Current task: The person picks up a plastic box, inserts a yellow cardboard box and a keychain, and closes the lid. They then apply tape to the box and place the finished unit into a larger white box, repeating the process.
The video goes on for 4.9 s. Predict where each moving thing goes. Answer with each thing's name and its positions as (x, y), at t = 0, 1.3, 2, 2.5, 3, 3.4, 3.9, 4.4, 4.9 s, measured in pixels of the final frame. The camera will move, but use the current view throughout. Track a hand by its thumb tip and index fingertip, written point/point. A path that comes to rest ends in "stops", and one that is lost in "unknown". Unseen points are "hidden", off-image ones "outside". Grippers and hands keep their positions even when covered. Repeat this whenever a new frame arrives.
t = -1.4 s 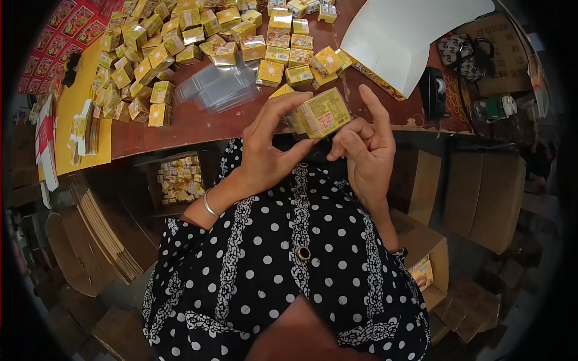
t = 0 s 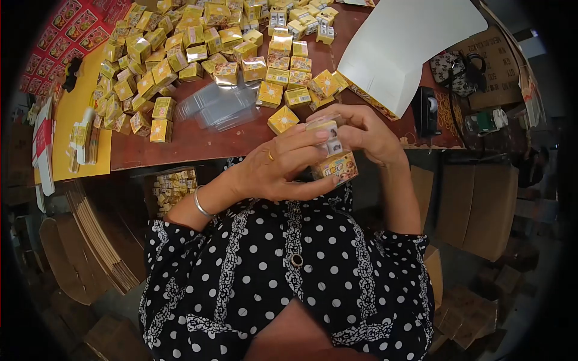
clear plastic box packed with yellow items: (331, 152) (358, 35) stops
clear plastic folding box: hidden hidden hidden (238, 121) (279, 149) (288, 144) (289, 148) (292, 143) (286, 146)
left hand: (313, 173)/(333, 184) (253, 104)/(245, 78) (202, 88)/(189, 76) (224, 111)/(225, 87) (276, 149)/(261, 100) (293, 173)/(265, 110) (294, 180)/(275, 113) (285, 165)/(280, 113) (282, 154)/(279, 125)
right hand: (338, 130)/(311, 122) (398, 66)/(403, 59) (339, 109)/(336, 102) (273, 104)/(267, 80) (303, 111)/(295, 100) (307, 116)/(300, 106) (323, 126)/(310, 116) (297, 162)/(284, 148) (300, 142)/(304, 126)

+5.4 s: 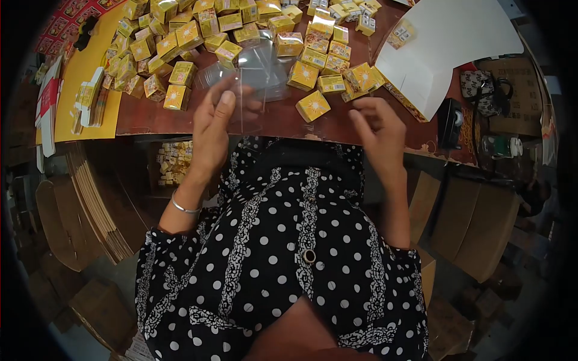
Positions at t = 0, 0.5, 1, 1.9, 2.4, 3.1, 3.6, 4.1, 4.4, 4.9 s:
clear plastic folding box: (246, 97) (248, 105) (273, 118) (295, 126) (302, 134) (308, 136) (312, 136) (316, 139) (301, 148) (304, 161)
small yellow cardboard box: (312, 106) (330, 112) (345, 118) (368, 112) (326, 122) (330, 119) (324, 128) (319, 136) (302, 144) (306, 159)
left hand: (232, 93)/(242, 79) (243, 110)/(238, 79) (268, 135)/(262, 90) (295, 148)/(288, 101) (307, 154)/(306, 103) (316, 156)/(310, 98) (316, 149)/(315, 105) (312, 149)/(312, 116) (294, 154)/(295, 132) (300, 166)/(300, 140)
right hand: (357, 111)/(362, 101) (332, 122)/(336, 98) (347, 131)/(355, 104) (363, 133)/(388, 110) (336, 132)/(340, 108) (335, 130)/(347, 117) (334, 138)/(334, 116) (322, 137)/(322, 111) (312, 143)/(316, 134) (308, 148)/(311, 139)

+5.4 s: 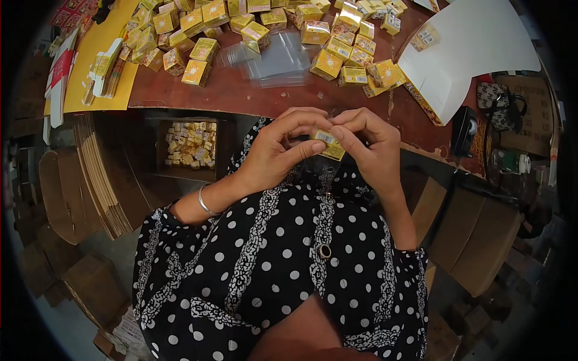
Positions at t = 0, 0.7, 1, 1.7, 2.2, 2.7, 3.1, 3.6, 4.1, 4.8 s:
clear plastic folding box: (328, 146) (316, 133) (307, 105) (296, 88) (318, 107) (351, 153) (346, 132) (346, 149) (354, 135) (345, 129)
small yellow cardboard box: (330, 144) (301, 135) (298, 108) (289, 90) (313, 107) (349, 162) (343, 143) (336, 158) (340, 157) (325, 131)
yellow block keychain: (391, 23) (391, 23) (389, 23) (394, 17) (414, 77) (388, 125) (397, 112) (404, 129) (351, 132) (347, 129)
left hand: (320, 147)/(328, 124) (299, 144)/(321, 106) (294, 125)/(297, 89) (291, 113)/(279, 72) (308, 128)/(304, 81) (313, 174)/(360, 108) (323, 165)/(350, 98) (328, 164)/(348, 129) (331, 162)/(344, 110) (340, 154)/(344, 100)
right hand: (335, 132)/(337, 131) (365, 78)/(362, 53) (386, 19)/(403, 16) (397, 28)/(402, 7) (431, 96)/(433, 61) (396, 146)/(400, 110) (396, 139)/(399, 86) (418, 145)/(425, 98) (379, 176)/(374, 77) (380, 128)/(382, 113)

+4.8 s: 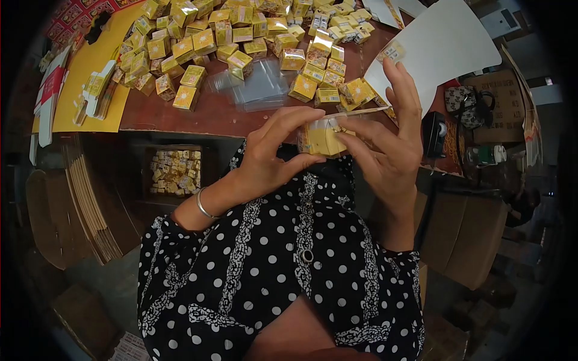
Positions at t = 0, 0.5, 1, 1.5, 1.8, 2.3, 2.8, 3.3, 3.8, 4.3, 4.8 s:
clear plastic folding box: (323, 136) (325, 123) (327, 126) (327, 123) (325, 118) (328, 158) (311, 187) (308, 189) stops
small yellow cardboard box: (307, 140) (306, 129) (307, 129) (307, 127) (306, 124) (320, 179) (306, 199) stops
yellow block keychain: (325, 136) (330, 122) (332, 126) (331, 123) (331, 114) (330, 152) (316, 181) (309, 182) (308, 185) stops
left hand: (320, 160)/(320, 112) (319, 152)/(308, 97) (318, 152)/(312, 101) (319, 149)/(312, 100) (319, 149)/(308, 92) (317, 176)/(326, 128) (307, 181)/(312, 167) (306, 187)/(305, 171) (305, 182)/(306, 171) (309, 171)/(309, 168) (299, 190)/(307, 178)
right hand: (352, 131)/(352, 118) (356, 136)/(355, 128) (361, 138)/(358, 123) (354, 137)/(356, 123) (353, 138)/(360, 107) (326, 168)/(350, 127) (317, 181)/(326, 164) (321, 183)/(328, 177) (317, 182)/(318, 173) (320, 170)/(320, 170) (319, 187)/(321, 182)

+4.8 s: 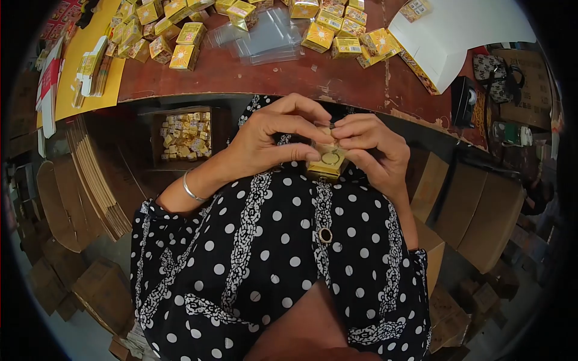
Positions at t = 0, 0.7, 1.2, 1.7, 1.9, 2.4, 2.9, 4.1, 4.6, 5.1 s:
clear plastic folding box: (327, 156) (331, 103) (348, 101) (363, 94) (368, 94) (386, 83) (379, 84) (382, 110) (374, 116) (374, 118)
small yellow cardboard box: (323, 170) (329, 125) (345, 121) (362, 114) (368, 115) (375, 97) (361, 91) (379, 116) (375, 114) (375, 116)
yellow block keychain: (329, 152) (331, 97) (348, 95) (362, 84) (366, 83) (386, 82) (381, 84) hidden hidden hidden
left hand: (314, 154)/(324, 139) (313, 110)/(321, 89) (333, 106)/(340, 88) (348, 84)/(351, 63) (354, 80)/(356, 62) (373, 107)/(391, 93) (359, 104)/(382, 100) (366, 131)/(384, 86) (359, 134)/(367, 99) (359, 135)/(366, 100)
right hand: (338, 151)/(341, 145) (486, 112)/(485, 114) (474, 115)/(471, 118) (471, 129)/(468, 128) (471, 129)/(468, 128) (441, 113)/(442, 96) (394, 103)/(404, 76) (401, 134)/(420, 79) (474, 117)/(470, 119) (480, 128)/(475, 130)

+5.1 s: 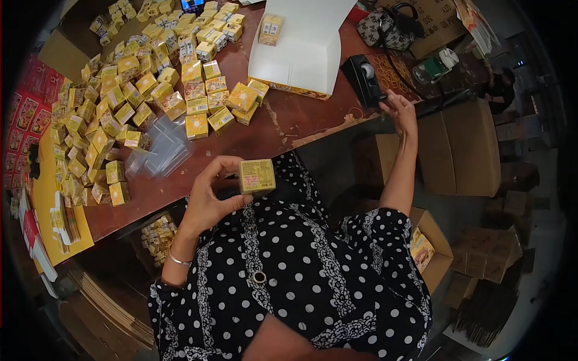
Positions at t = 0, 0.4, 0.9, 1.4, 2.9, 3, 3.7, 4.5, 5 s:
clear plastic folding box: (257, 177) (254, 176) (230, 159) (232, 159) (168, 180) (169, 179) (170, 180) (166, 174) (168, 169)
small yellow cardboard box: (257, 175) (254, 174) (233, 157) (235, 157) (168, 180) (169, 179) (169, 179) (164, 173) (167, 167)
left hand: (252, 199)/(243, 167) (253, 200)/(240, 162) (237, 185)/(212, 153) (229, 180)/(206, 156) (175, 192)/(153, 181) (176, 193)/(155, 180) (176, 194)/(156, 181) (170, 186)/(152, 175) (173, 180)/(153, 169)
right hand: (391, 93)/(389, 98) (385, 99)/(384, 101) (386, 95)/(383, 93) (251, 169)/(259, 117) (199, 11)/outside (203, 14)/outside (204, 13)/outside outside outside

